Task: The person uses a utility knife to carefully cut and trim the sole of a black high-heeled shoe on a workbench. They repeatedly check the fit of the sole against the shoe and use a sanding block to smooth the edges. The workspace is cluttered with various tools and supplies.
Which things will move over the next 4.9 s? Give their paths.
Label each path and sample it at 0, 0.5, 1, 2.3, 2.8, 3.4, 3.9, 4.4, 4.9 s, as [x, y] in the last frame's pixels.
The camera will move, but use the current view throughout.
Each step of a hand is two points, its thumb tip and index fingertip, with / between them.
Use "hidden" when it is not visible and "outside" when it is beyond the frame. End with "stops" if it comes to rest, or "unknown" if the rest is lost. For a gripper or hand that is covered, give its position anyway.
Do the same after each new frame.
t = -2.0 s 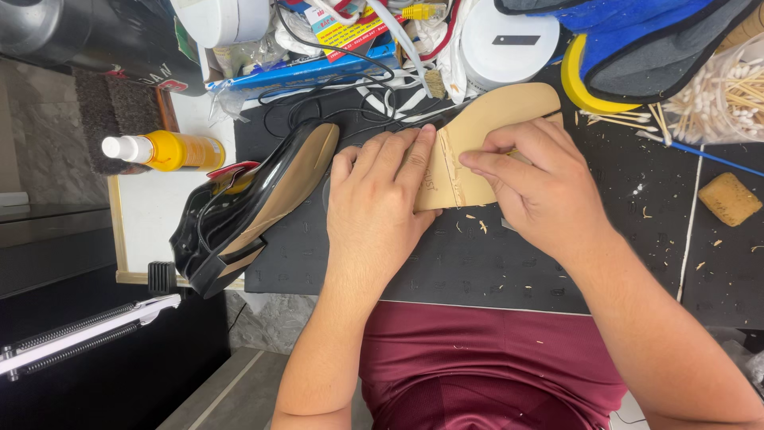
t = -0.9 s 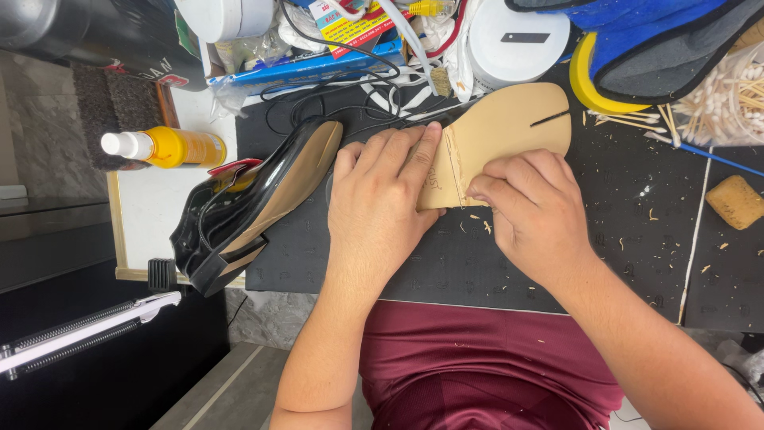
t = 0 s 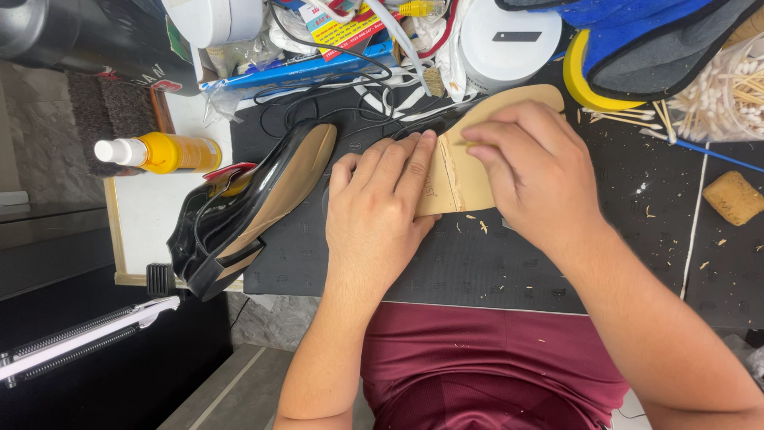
utility knife with yellow wrapped handle: [477, 143] [472, 141] [467, 139] [468, 162] [468, 171] [470, 170] [471, 196] [475, 209] [475, 210]
right hand: [475, 150]/[473, 136] [473, 143]/[458, 134] [462, 143]/[459, 132] [472, 162]/[461, 156] [475, 170]/[463, 162] [475, 170]/[468, 161] [483, 200]/[466, 186] [487, 212]/[474, 201] [484, 212]/[472, 201]

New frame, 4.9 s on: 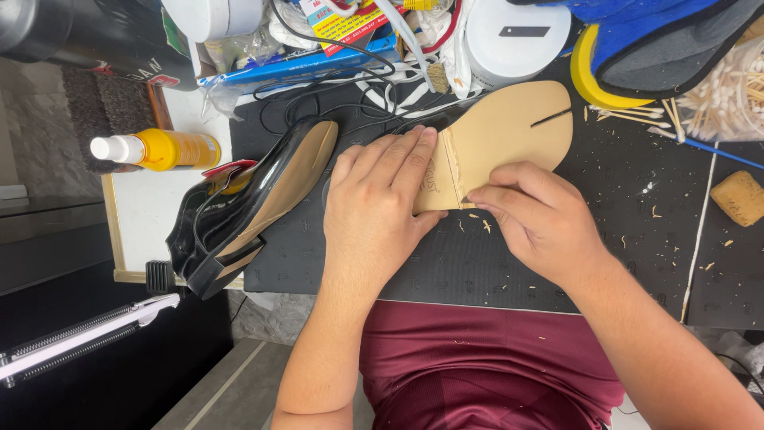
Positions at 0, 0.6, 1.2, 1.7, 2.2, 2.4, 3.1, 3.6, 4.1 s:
utility knife with yellow wrapped handle: [477, 203] [606, 187] stops
short bare metal blade: [515, 224] [515, 224] [517, 228] [521, 238] [514, 226] [506, 218] [471, 184] [464, 178] [466, 188]
left hand: [435, 216]/[431, 130] [444, 226]/[464, 179] [437, 210]/[430, 119] [447, 231]/[458, 189] [462, 207]/[458, 206] [459, 208]/[456, 209] [434, 213]/[432, 119] stops
right hand: [486, 206]/[474, 194] [592, 197]/[595, 189] [531, 244]/[532, 231] [531, 248]/[537, 233] [525, 235]/[526, 222] [526, 230]/[533, 222] [483, 189]/[479, 174] [478, 184]/[471, 171] [479, 195]/[477, 181]

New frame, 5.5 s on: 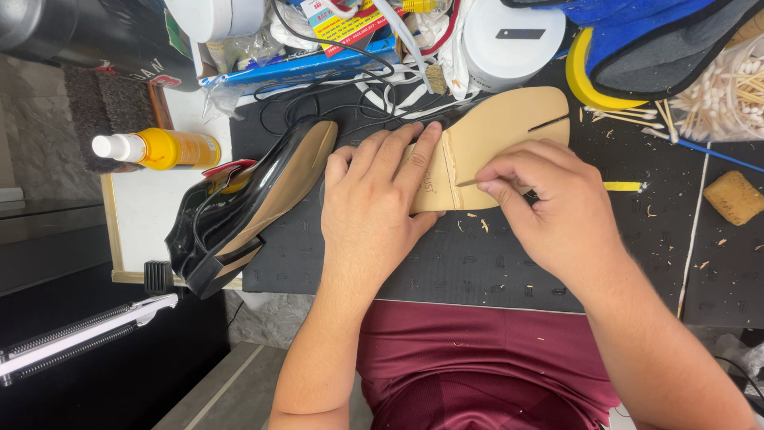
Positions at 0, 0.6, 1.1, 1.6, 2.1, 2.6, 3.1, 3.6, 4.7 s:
short bare metal blade: [472, 183] [463, 181] [462, 187] [463, 196] [461, 191] [464, 193] [462, 201] [462, 203] [461, 186]
right hand: [488, 186]/[487, 176] [476, 187]/[465, 174] [481, 195]/[470, 183] [481, 203]/[469, 193] [479, 198]/[470, 186] [482, 198]/[472, 189] [479, 210]/[469, 198] [479, 211]/[469, 199] [475, 193]/[466, 179]

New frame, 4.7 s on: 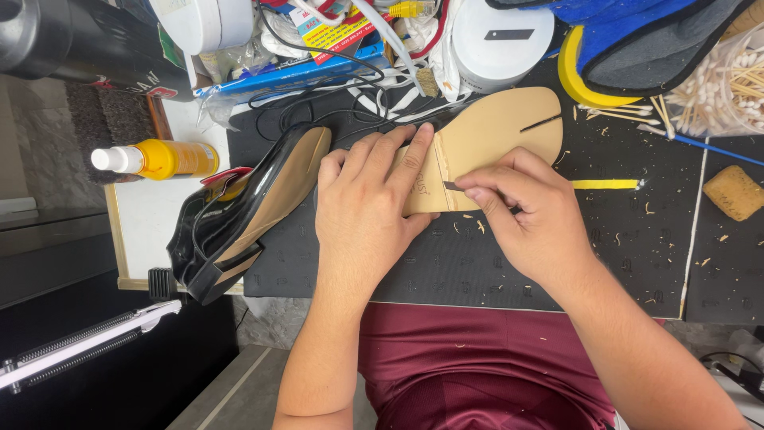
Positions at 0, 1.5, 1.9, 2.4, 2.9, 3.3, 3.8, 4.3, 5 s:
short bare metal blade: [457, 186] [473, 204] [456, 174] [453, 179] [454, 177] [450, 181] [457, 169] stops
right hand: [471, 193]/[462, 179] [487, 211]/[480, 186] [472, 179]/[460, 167] [473, 186]/[459, 173] [473, 183]/[460, 171] [470, 190]/[455, 178] [474, 175]/[463, 163] [471, 182]/[459, 170] [471, 181]/[459, 166]

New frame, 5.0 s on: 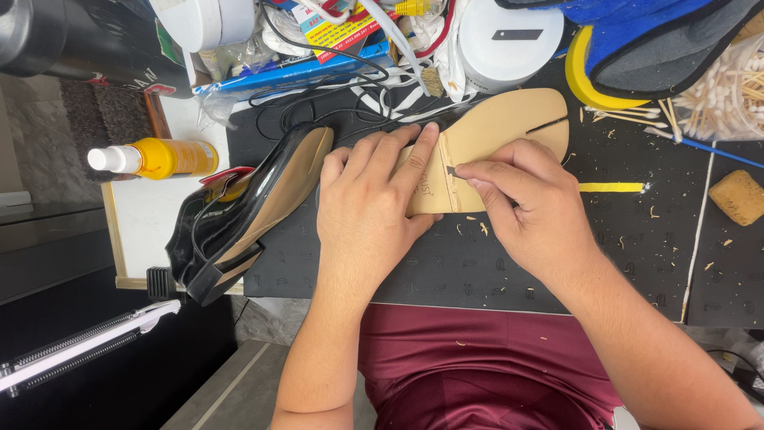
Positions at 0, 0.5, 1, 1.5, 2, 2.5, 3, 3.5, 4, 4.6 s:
short bare metal blade: [456, 172] [457, 179] [458, 174] [457, 181] [459, 184] [454, 180] [457, 186] [461, 182] [456, 187] [464, 208]
right hand: [475, 182]/[463, 167] [479, 189]/[462, 173] [477, 184]/[464, 171] [475, 192]/[461, 177] [475, 190]/[466, 178] [476, 193]/[460, 178] [478, 198]/[460, 183] [476, 189]/[464, 174] [476, 196]/[460, 183] [485, 216]/[472, 201]

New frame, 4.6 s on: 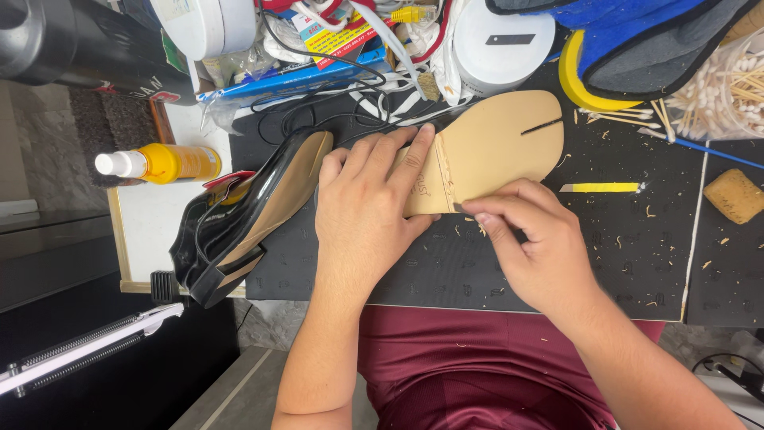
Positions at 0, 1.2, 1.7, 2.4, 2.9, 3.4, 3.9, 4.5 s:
short bare metal blade: [462, 209] [457, 180] [455, 188] [468, 190] [486, 166] [473, 177] [502, 181] [464, 171]
left hand: [430, 219]/[430, 122] [438, 221]/[411, 198] [439, 224]/[406, 204] [442, 226]/[426, 175] [451, 189]/[439, 184] [457, 231]/[441, 133] [444, 221]/[441, 125] [447, 219]/[442, 125]
right hand: [483, 216]/[470, 202] [473, 187]/[461, 175] [478, 198]/[460, 184] [482, 199]/[474, 183] [498, 171]/[491, 157] [488, 183]/[482, 170] [503, 186]/[505, 175] [473, 178]/[473, 163]

